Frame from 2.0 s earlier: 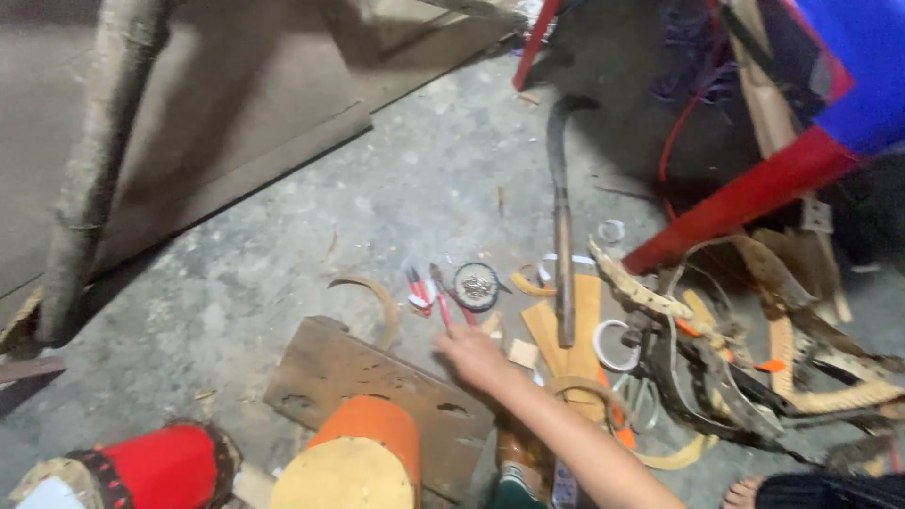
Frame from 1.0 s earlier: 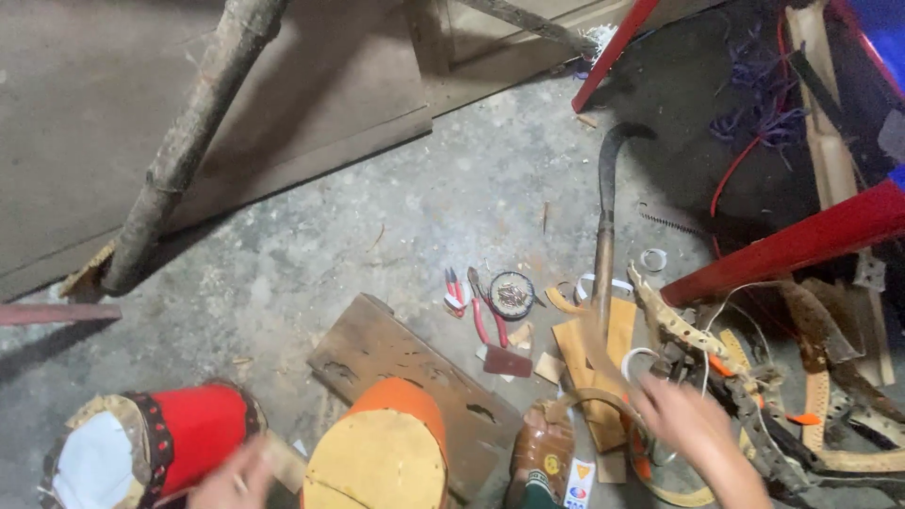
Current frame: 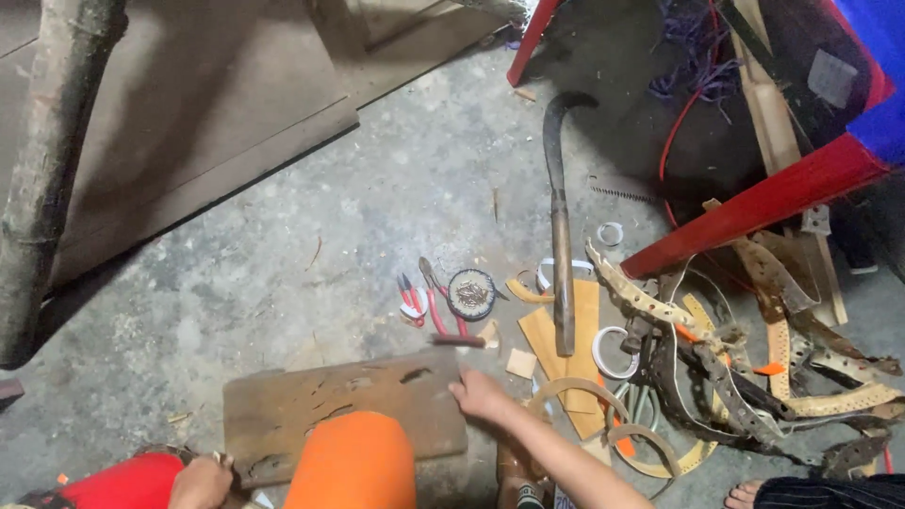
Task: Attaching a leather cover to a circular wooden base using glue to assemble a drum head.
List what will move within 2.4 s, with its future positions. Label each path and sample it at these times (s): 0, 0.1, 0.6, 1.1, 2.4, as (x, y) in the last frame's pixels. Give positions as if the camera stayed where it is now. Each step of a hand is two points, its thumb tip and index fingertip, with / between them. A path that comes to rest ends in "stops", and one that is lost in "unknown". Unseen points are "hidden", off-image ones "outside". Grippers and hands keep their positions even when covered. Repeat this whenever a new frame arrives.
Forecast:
orange drum with tan leather top: (353, 467) (353, 467) outside outside (267, 406)
brown wooden board: (344, 410) (344, 413) (311, 407) stops
left hand: (231, 457)/(226, 467) (236, 470)/(231, 478) outside outside outside/(153, 447)
right hand: (455, 385)/(456, 377) (451, 375)/(453, 368) (514, 465)/(506, 448) outside (291, 381)/(290, 340)

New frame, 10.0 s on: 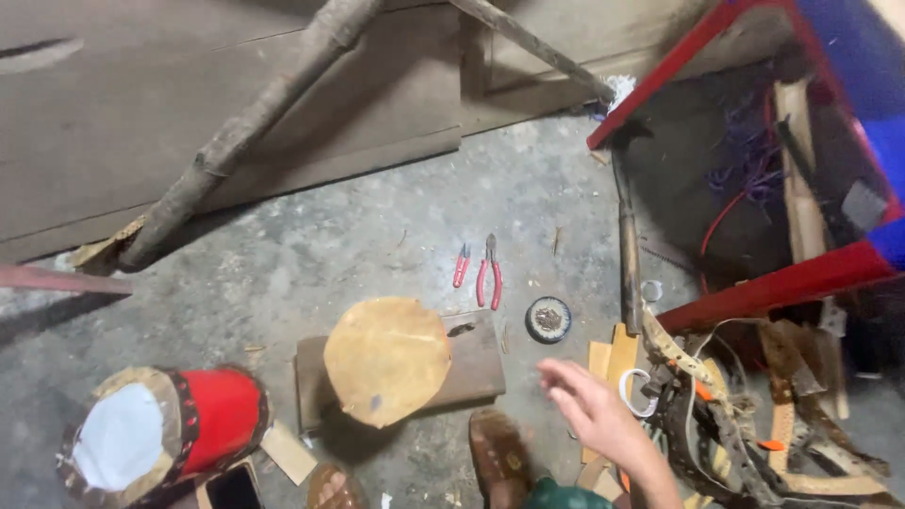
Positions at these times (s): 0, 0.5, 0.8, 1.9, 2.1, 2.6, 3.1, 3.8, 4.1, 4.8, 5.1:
perforated leather strip: hidden hidden (405, 457) (482, 441) (459, 440) (407, 433) (387, 445) (379, 438) (381, 436) (439, 435) (485, 406)
right hand: (559, 394)/(543, 363) outside/(308, 489) (534, 494)/(519, 480) (550, 375)/(541, 366) (516, 371)/(510, 359) (459, 336)/(446, 316) (457, 339)/(441, 321) (453, 336)/(435, 317) (454, 337)/(436, 317) (469, 351)/(450, 327) (469, 350)/(453, 328)

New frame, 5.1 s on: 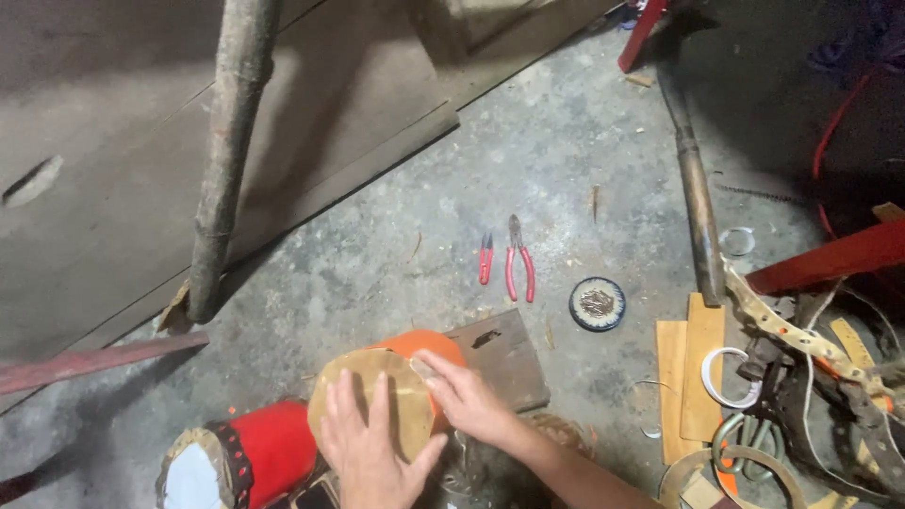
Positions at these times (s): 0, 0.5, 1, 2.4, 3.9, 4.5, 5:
perforated leather strip: (455, 445) (459, 446) (442, 472) (369, 500) (368, 489) (372, 492) (373, 484)
right hand: (432, 384)/(421, 356) (445, 381)/(436, 378) (456, 380)/(448, 379) (415, 334)/(422, 348) (412, 344)/(416, 354) (406, 357)/(410, 366) (406, 353)/(401, 348)

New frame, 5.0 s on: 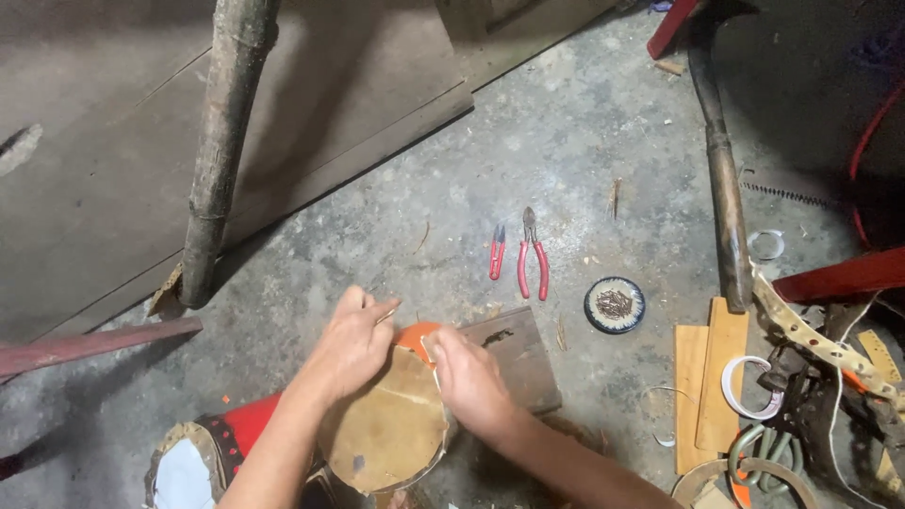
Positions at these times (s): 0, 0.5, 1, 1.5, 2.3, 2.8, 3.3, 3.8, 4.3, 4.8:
perforated leather strip: (403, 485) (403, 485) (404, 484) (403, 484) (443, 445) (450, 446) (446, 449) (448, 437) (455, 423) (439, 449)
left hand: (383, 324)/(394, 305) (392, 343)/(393, 332) (412, 360)/(425, 346) (411, 358)/(417, 344) (387, 357)/(407, 314) (389, 352)/(392, 347) (396, 356)/(405, 348) (388, 358)/(415, 345) (397, 355)/(424, 341) (417, 400)/(416, 341)
right hand: (439, 351)/(434, 346) (432, 355)/(423, 349) (429, 347)/(413, 339) (444, 410)/(449, 398) (450, 396)/(458, 394) (450, 384)/(441, 355) (451, 380)/(438, 372) (462, 371)/(445, 339) (442, 461)/(456, 359) (432, 467)/(422, 377)

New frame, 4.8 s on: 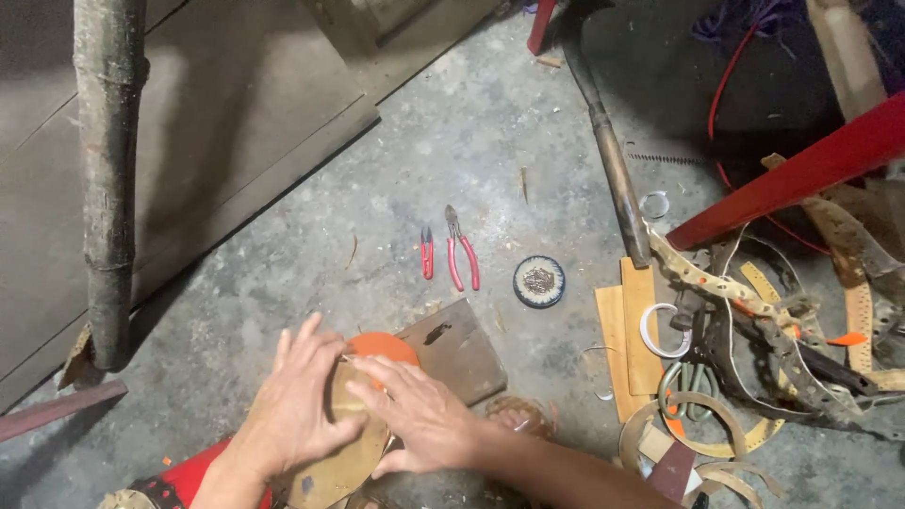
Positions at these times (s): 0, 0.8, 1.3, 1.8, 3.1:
perforated leather strip: (382, 450) (370, 412) (398, 406) (427, 398) (383, 425)
small white glue bottle: hidden outside outside (720, 477) (423, 391)
maroon sandpaper piece: (673, 471) (671, 469) (700, 475) hidden hidden
left hand: (355, 407)/(347, 349) (344, 389)/(335, 328) unknown
right hand: (377, 469)/(354, 381) outside/(656, 492) (665, 497)/(667, 482) (710, 483)/(711, 465) (416, 397)/(406, 390)

